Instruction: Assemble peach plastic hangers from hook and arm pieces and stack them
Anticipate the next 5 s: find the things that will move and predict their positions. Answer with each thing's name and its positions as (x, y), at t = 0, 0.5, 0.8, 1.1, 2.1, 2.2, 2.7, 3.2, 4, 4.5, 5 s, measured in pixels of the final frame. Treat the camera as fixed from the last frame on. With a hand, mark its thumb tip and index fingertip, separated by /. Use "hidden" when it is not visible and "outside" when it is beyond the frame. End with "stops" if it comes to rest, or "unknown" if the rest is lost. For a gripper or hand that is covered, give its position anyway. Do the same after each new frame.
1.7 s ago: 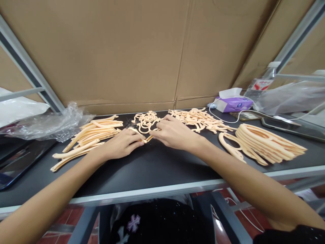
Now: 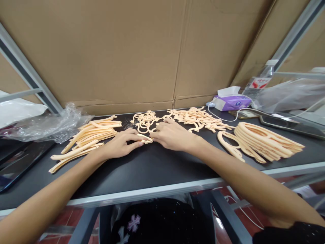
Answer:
peach plastic hanger body with hook: (147, 140) (147, 140) (147, 140) (148, 140) (149, 140) (149, 140) (147, 140) (147, 139) (140, 128) (144, 137) (148, 133)
left hand: (143, 143)/(147, 142) (144, 144)/(147, 144) (143, 144)/(146, 144) (143, 144)/(145, 146) (144, 144)/(144, 146) (144, 144)/(144, 146) (145, 143)/(141, 147) (144, 142)/(141, 146) (141, 132)/(139, 138) (144, 140)/(136, 147) (142, 140)/(142, 138)
right hand: (155, 137)/(157, 140) (154, 138)/(155, 138) (155, 136)/(155, 138) (155, 136)/(154, 138) (156, 137)/(157, 140) (155, 137)/(157, 139) (153, 139)/(154, 141) (152, 138)/(153, 139) (148, 133)/(152, 139) (148, 141)/(156, 147) (153, 133)/(160, 135)

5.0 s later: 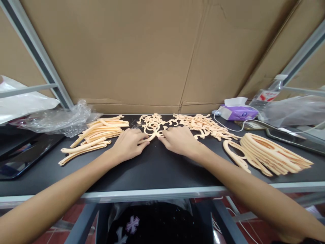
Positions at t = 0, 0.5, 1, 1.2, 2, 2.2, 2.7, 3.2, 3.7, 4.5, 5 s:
peach plastic hanger body with hook: (154, 135) (155, 135) (155, 135) (155, 135) (155, 135) (155, 135) (155, 135) (155, 135) (155, 135) (154, 136) (146, 139)
small notched peach hanger end piece: hidden hidden hidden hidden hidden hidden hidden (197, 134) (200, 114) (179, 120) (176, 123)
left hand: (148, 141)/(148, 139) (143, 167)/(149, 158) (145, 169)/(146, 155) (145, 171)/(146, 154) (146, 173)/(147, 155) (146, 173)/(148, 155) (146, 173)/(148, 155) (146, 173)/(147, 155) (146, 173)/(146, 156) (184, 144)/(180, 142) (176, 149)/(173, 151)
right hand: (160, 135)/(166, 138) (170, 168)/(167, 158) (169, 168)/(167, 153) (169, 170)/(166, 152) (169, 170)/(167, 153) (169, 170)/(167, 153) (197, 147)/(188, 143) (204, 134)/(203, 136) (203, 118)/(201, 119) (181, 121)/(181, 124) (177, 126)/(179, 130)

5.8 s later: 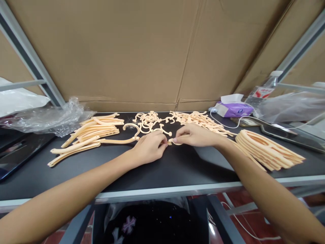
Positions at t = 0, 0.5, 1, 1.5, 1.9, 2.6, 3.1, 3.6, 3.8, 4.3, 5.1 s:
peach plastic hanger body with hook: (136, 138) (137, 137) (138, 138) (139, 137) (138, 137) (138, 134) (143, 135) (143, 135) (143, 135) (145, 136) (145, 136)
small notched peach hanger end piece: (175, 142) (176, 143) (177, 145) (176, 145) (175, 145) (178, 142) (188, 135) (188, 135) stops
small notched peach hanger end piece: hidden hidden hidden hidden hidden hidden hidden hidden (202, 127) (208, 117) (134, 97)
left hand: (166, 144)/(166, 146) (166, 144)/(166, 147) (166, 145)/(167, 148) (167, 144)/(168, 147) (166, 143)/(167, 147) (167, 142)/(167, 143) (166, 141)/(167, 142) (167, 142)/(169, 143) (167, 142)/(169, 143) (168, 143)/(172, 144) (133, 95)/(133, 101)
right hand: (173, 141)/(180, 146) (172, 143)/(182, 148) (172, 145)/(185, 148) (171, 145)/(183, 148) (172, 144)/(184, 150) (174, 142)/(183, 146) (202, 126)/(200, 127) (198, 130)/(204, 134) (201, 130)/(205, 134) (209, 117)/(210, 119) (138, 129)/(135, 124)

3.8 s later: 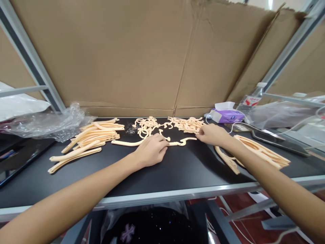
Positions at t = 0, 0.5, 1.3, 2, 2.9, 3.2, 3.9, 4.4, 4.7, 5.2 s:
peach plastic hanger body with hook: (143, 140) (145, 141) (145, 141) (150, 140) (159, 135) (158, 138) (163, 137) stops
small notched peach hanger end piece: (186, 140) (186, 138) (187, 137) (191, 138) (197, 138) (193, 135) (196, 135) stops
small notched peach hanger end piece: (199, 132) (204, 123) (136, 104) (127, 129) (128, 138) (130, 140) (130, 143) stops
left hand: (166, 147)/(168, 148) (167, 148)/(171, 149) (135, 102)/(135, 108) (125, 127)/(125, 130) (132, 139)/(131, 141) (131, 140)/(130, 143) (130, 144)/(130, 147) (133, 144)/(132, 144) stops
right hand: (198, 136)/(202, 139) (205, 123)/(206, 125) (139, 134)/(136, 130) (139, 144)/(142, 146) (155, 140)/(149, 140) (150, 141)/(145, 142) (141, 143)/(144, 145) (141, 143)/(143, 146) stops

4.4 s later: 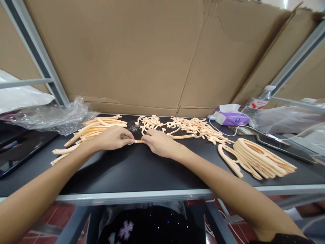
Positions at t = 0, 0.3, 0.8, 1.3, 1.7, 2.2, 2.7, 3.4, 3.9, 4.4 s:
left hand: (135, 141)/(134, 142) (135, 140)/(134, 142) (136, 140)/(136, 141) (135, 141)/(135, 143) (136, 143)/(134, 146) (135, 141)/(134, 145) (135, 142)/(132, 147) (132, 141)/(129, 149) (135, 141)/(131, 146) (138, 141)/(136, 142)

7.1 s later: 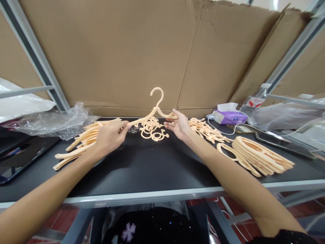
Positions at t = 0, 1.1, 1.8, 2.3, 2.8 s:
peach plastic hanger body with hook: (156, 108) (165, 104) (153, 111) (153, 110) (149, 113)
small notched peach hanger end piece: (173, 116) (179, 114) (170, 118) (169, 119) (167, 121)
small notched peach hanger end piece: (121, 125) (115, 112) (128, 124) (127, 120) (123, 119)
left hand: (130, 125)/(127, 130) (129, 128)/(126, 118) (136, 129)/(125, 111) (139, 128)/(141, 129) (138, 124)/(140, 127)
right hand: (173, 110)/(172, 113) (180, 109)/(181, 111) (171, 112)/(172, 114) (170, 113)/(170, 116) (167, 114)/(168, 117)

